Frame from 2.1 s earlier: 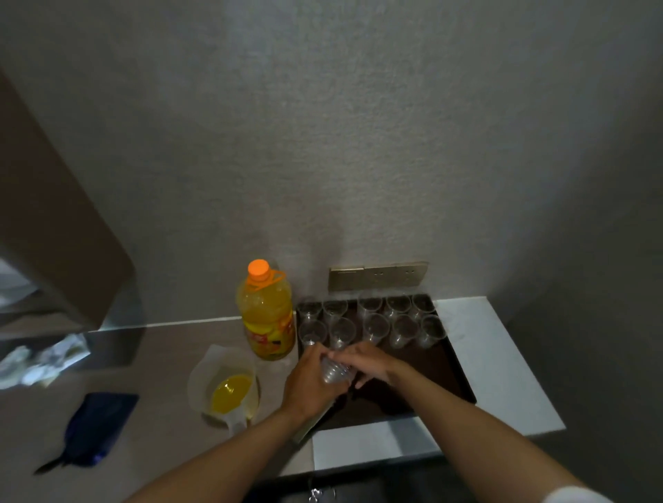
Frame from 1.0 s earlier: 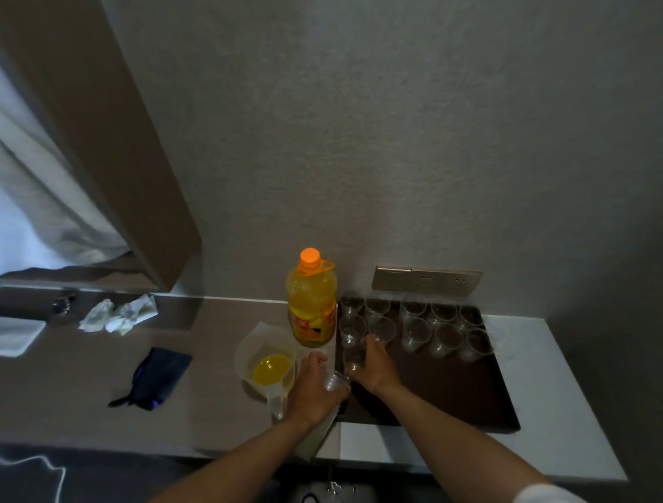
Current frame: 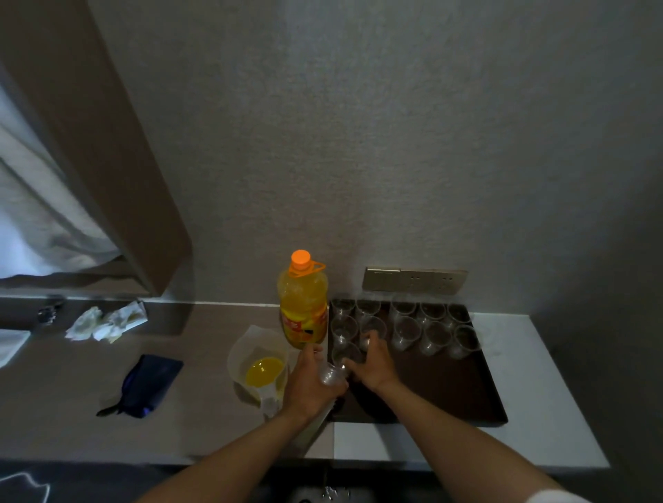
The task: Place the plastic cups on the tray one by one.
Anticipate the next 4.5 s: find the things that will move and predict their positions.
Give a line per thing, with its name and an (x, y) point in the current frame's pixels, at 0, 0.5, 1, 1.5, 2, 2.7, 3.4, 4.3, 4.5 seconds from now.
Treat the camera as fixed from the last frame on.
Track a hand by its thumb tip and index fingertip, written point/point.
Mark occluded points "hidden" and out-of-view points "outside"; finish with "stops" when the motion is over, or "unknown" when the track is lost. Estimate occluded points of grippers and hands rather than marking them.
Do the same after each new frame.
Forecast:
stack of clear plastic cups: (330, 374) (353, 377) (360, 391) (360, 380) (353, 374) (360, 373) (380, 387) (377, 385) (377, 378)
clear plastic cup: hidden hidden (385, 373) (383, 360) (373, 358) (380, 361) stops
left hand: (350, 383)/(325, 350) (373, 394)/(351, 364) (381, 407)/(362, 380) (377, 397)/(360, 371) (373, 390)/(352, 364) (381, 387)/(359, 360) (399, 407)/(380, 375) (399, 402)/(382, 373) (398, 395)/(380, 367)
right hand: (341, 363)/(360, 343) (350, 364)/(355, 379) (397, 351)/(391, 368) (372, 375)/(387, 355) (358, 368)/(378, 346) (378, 355)/(385, 347) (385, 371)/(384, 377) (402, 384)/(414, 359) (401, 376)/(413, 359)

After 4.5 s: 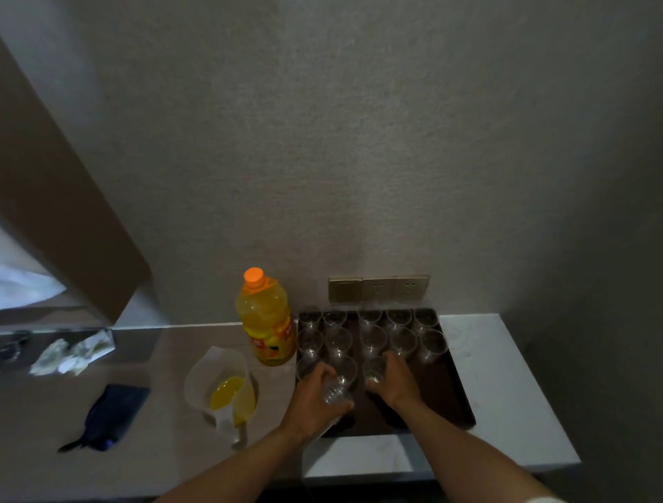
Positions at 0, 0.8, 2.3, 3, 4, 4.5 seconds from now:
stack of clear plastic cups: (335, 391) (341, 384) (383, 399) (373, 394) (381, 382) (387, 389)
clear plastic cup: hidden hidden (414, 387) (408, 372) (412, 375) (415, 372)
left hand: (355, 407)/(338, 379) (362, 401)/(344, 368) (402, 417)/(380, 390) (391, 412)/(371, 387) (400, 399)/(381, 372) (409, 408)/(393, 381)
right hand: (365, 386)/(378, 367) (368, 359)/(380, 359) (423, 368)/(417, 382) (397, 383)/(411, 365) (403, 367)/(411, 367) (391, 378)/(390, 389)

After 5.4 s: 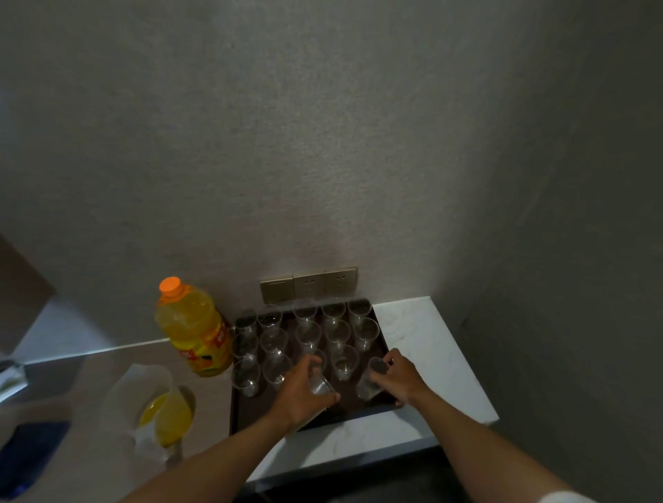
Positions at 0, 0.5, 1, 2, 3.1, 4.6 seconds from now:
stack of clear plastic cups: (320, 385) (318, 384) (319, 382) (310, 402) (225, 428) (197, 427)
clear plastic cup: (372, 380) (371, 361) stops
clear plastic cup: hidden hidden hidden hidden (260, 407) (229, 410)
left hand: (340, 397)/(323, 363) (338, 395)/(321, 366) (340, 395)/(322, 364) (333, 419)/(313, 382) (249, 441)/(223, 395) (227, 436)/(201, 391)
right hand: (369, 375)/(382, 367) (360, 371)/(378, 350) (358, 367)/(380, 344) (335, 379)/(341, 367) (268, 387)/(270, 390) (212, 401)/(230, 401)

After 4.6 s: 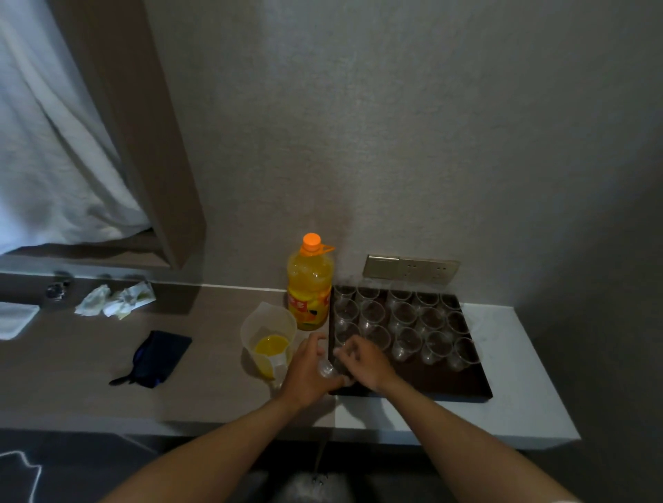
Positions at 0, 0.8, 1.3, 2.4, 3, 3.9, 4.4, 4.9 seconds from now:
stack of clear plastic cups: (326, 367) (350, 369) (351, 373) (351, 369) (375, 360) (396, 366) (386, 361) (381, 359)
clear plastic cup: hidden hidden (397, 366) (380, 371) stops
left hand: (355, 381)/(330, 338) (375, 386)/(353, 354) (374, 389)/(355, 360) (370, 384)/(354, 358) (393, 377)/(377, 351) (416, 386)/(398, 351) (406, 376)/(392, 345) (402, 374)/(385, 345)
right hand: (334, 350)/(345, 355) (350, 357)/(350, 367) (405, 347)/(406, 349) (364, 386)/(389, 346) (387, 343)/(387, 359) (420, 353)/(409, 369) (419, 377)/(436, 358) (404, 385)/(420, 355)

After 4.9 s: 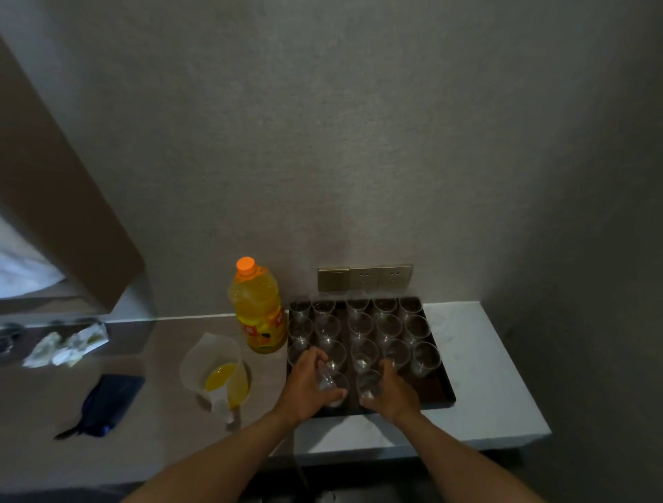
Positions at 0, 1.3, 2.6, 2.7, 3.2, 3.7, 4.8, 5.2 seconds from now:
stack of clear plastic cups: (325, 380) (339, 372) (341, 383) (340, 384) (346, 383) hidden hidden hidden
clear plastic cup: hidden hidden hidden hidden hidden (370, 374) (441, 389) (438, 380)
left hand: (348, 393)/(330, 363) (361, 392)/(345, 353) (370, 400)/(348, 367) (369, 403)/(346, 369) (370, 403)/(354, 369) (385, 393)/(372, 355) (401, 409)/(385, 365) (397, 406)/(383, 368)
right hand: (358, 401)/(376, 366) (345, 364)/(345, 377) (387, 391)/(404, 369) (389, 390)/(403, 371) (387, 393)/(413, 365) (379, 361)/(379, 381) (435, 386)/(454, 373) (423, 384)/(443, 366)

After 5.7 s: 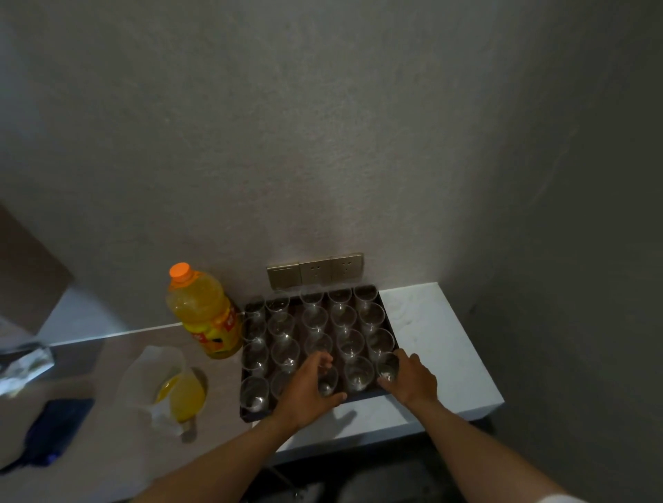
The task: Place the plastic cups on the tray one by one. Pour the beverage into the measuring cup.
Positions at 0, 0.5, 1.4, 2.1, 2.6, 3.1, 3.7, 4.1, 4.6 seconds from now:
clear plastic cup: (388, 367) (390, 364) hidden (376, 363) stops
orange bottle cap: (180, 272) (180, 272) (180, 272) (180, 272) (182, 270) (190, 271) (189, 271) (194, 269) (193, 264)
left hand: (348, 396)/(334, 362) (357, 396)/(342, 361) (323, 367)/(319, 346) (176, 278)/(181, 281) (175, 278)/(184, 267) (189, 276)/(185, 267) (187, 261)/(173, 267) (192, 262)/(184, 249) (198, 263)/(184, 246)
right hand: (374, 375)/(391, 358) (373, 376)/(400, 347) (352, 360)/(379, 328) (213, 330)/(235, 304) (166, 311)/(197, 281) (173, 312)/(198, 277) (168, 311)/(197, 274) (170, 311)/(195, 282) (175, 308)/(209, 282)

